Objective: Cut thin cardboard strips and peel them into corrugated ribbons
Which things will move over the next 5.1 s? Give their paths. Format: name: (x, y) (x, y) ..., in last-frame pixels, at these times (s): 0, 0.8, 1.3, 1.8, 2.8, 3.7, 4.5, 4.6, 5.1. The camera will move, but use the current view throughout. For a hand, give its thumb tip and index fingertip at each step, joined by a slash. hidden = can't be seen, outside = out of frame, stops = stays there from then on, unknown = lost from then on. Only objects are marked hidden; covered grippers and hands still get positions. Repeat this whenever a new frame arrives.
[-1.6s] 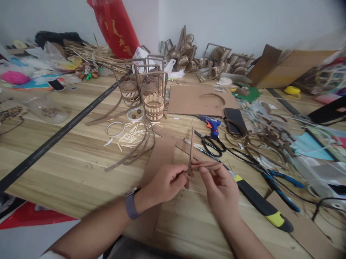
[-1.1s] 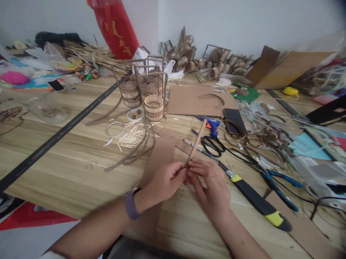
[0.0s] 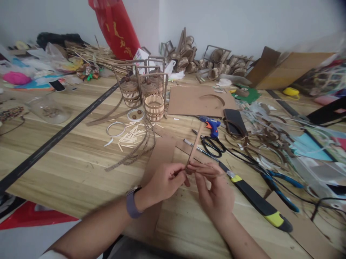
thin corrugated cardboard strip: (192, 154) (190, 162) (190, 158) (189, 162) (186, 164) (187, 165) (178, 158) stops
smooth brown paper liner strip: hidden (211, 169) (212, 183) (210, 176) (208, 173) (217, 169) (195, 154) (194, 157) (188, 152)
black and white pen: (198, 149) (198, 149) (198, 149) (198, 149) (198, 149) (198, 149) (198, 149) (198, 149) (202, 158)
left hand: (187, 174)/(188, 184) (192, 173)/(191, 184) (191, 169)/(192, 178) (195, 170)/(192, 179) (191, 169)/(194, 175) (193, 169)/(196, 176) (181, 159)/(183, 165) stops
right hand: (197, 171)/(193, 171) (198, 169)/(195, 169) (191, 173)/(189, 172) (194, 172)/(192, 171) (191, 172)/(187, 171) (195, 171)/(191, 171) (201, 158)/(199, 156) (199, 158)/(198, 152) (206, 158)/(201, 153)

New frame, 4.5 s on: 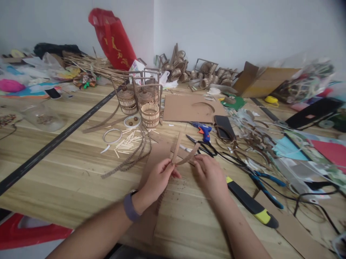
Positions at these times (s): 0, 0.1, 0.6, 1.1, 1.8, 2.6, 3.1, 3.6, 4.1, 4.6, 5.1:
thin corrugated cardboard strip: (173, 162) (173, 162) (172, 162) (172, 165) (163, 151) (153, 147) (154, 148) (154, 148) (156, 149) (180, 162) (180, 169)
smooth brown paper liner strip: (189, 158) (188, 161) (183, 156) (190, 163) (177, 166) (167, 151) (168, 153) (167, 154) (180, 159) (199, 166) (203, 171)
black and white pen: (188, 150) (188, 150) (194, 160) (193, 161) (204, 141) (174, 138) (176, 137) (176, 137) (177, 144) stops
left hand: (176, 163)/(178, 168) (175, 163)/(178, 169) (175, 161)/(177, 167) (174, 165)/(175, 174) (161, 154)/(165, 155) (153, 148)/(156, 150) (154, 149)/(157, 150) (154, 149)/(157, 151) (156, 150)/(159, 153) (178, 163)/(182, 167) (180, 170)/(182, 173)
right hand: (195, 161)/(193, 160) (193, 162)/(193, 156) (200, 161)/(195, 157) (202, 162)/(199, 162) (199, 134)/(198, 138) (160, 135)/(161, 132) (161, 135)/(162, 132) (162, 135)/(163, 131) (172, 135)/(171, 135) (183, 166)/(180, 158) (187, 169)/(183, 167)

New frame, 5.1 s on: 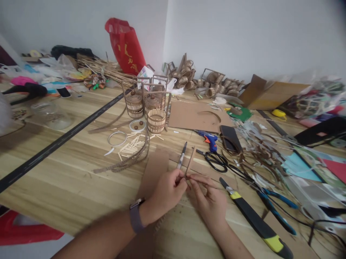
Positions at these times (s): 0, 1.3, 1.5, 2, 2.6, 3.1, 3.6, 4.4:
thin corrugated cardboard strip: (184, 179) (186, 183) (186, 183) (183, 193) (176, 206) (179, 209) (174, 212) (174, 213)
smooth brown paper liner strip: (209, 184) (227, 183) (225, 188) (224, 176) (238, 193) (237, 194) (233, 183) (233, 179)
left hand: (184, 181)/(186, 185) (188, 182)/(188, 190) (191, 183)/(189, 192) (190, 185)/(189, 195) (189, 183)/(187, 192) (191, 183)/(189, 189) (187, 186)/(187, 193) (193, 187)/(188, 196)
right hand: (191, 181)/(188, 178) (195, 182)/(192, 181) (193, 184)/(191, 182) (201, 178)/(198, 178) (193, 183)/(190, 181) (192, 184)/(189, 182) (195, 183)/(191, 182) (200, 179)/(198, 180)

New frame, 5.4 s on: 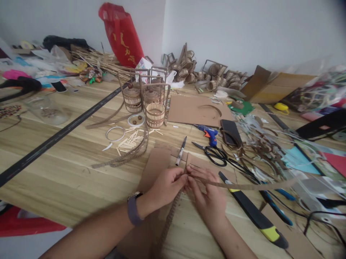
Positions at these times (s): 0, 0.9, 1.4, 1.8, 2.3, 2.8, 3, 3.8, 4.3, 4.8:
thin corrugated cardboard strip: (172, 210) (171, 213) (171, 213) (167, 215) (168, 217) (165, 217) (165, 219) (164, 221) (162, 221) (163, 214)
smooth brown paper liner strip: (248, 187) (240, 171) (242, 178) (247, 187) (258, 190) (240, 178) (240, 189) (260, 188) (244, 176) (240, 166)
right hand: (190, 178)/(189, 174) (191, 177)/(190, 175) (191, 178)/(190, 175) (195, 176)/(193, 175) (191, 179)/(191, 177) (195, 177)/(193, 176) (191, 178)/(189, 176) (195, 176)/(194, 176) (195, 178)/(194, 177) (216, 164)/(214, 164)

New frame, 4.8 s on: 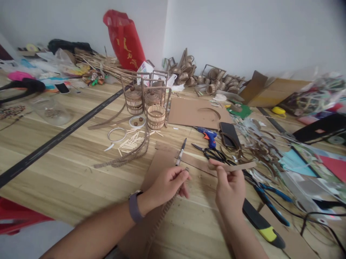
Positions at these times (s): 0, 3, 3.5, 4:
thin corrugated cardboard strip: (164, 212) (121, 163) stops
wide rectangular cardboard piece: (151, 183) (179, 183) (189, 191) (184, 189)
black and yellow utility knife: (252, 214) (252, 214) (252, 214) (250, 206)
left hand: (191, 170)/(190, 183) (164, 213)/(171, 191) (178, 206)/(178, 197) (174, 157)/(176, 157)

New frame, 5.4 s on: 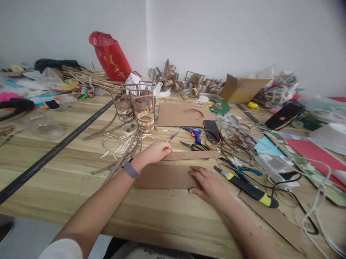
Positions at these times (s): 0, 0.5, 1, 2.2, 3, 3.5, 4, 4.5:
narrow cardboard guide piece: (189, 155) (178, 175) (178, 172) (176, 176) stops
left hand: (168, 150)/(172, 153) (165, 177)/(166, 176) (151, 183)/(161, 176) (146, 182)/(152, 178) stops
right hand: (191, 189)/(189, 177) (198, 183)/(195, 174) (205, 180)/(198, 173) (213, 183)/(208, 178) (212, 182)/(201, 173) (212, 182)/(201, 173) stops

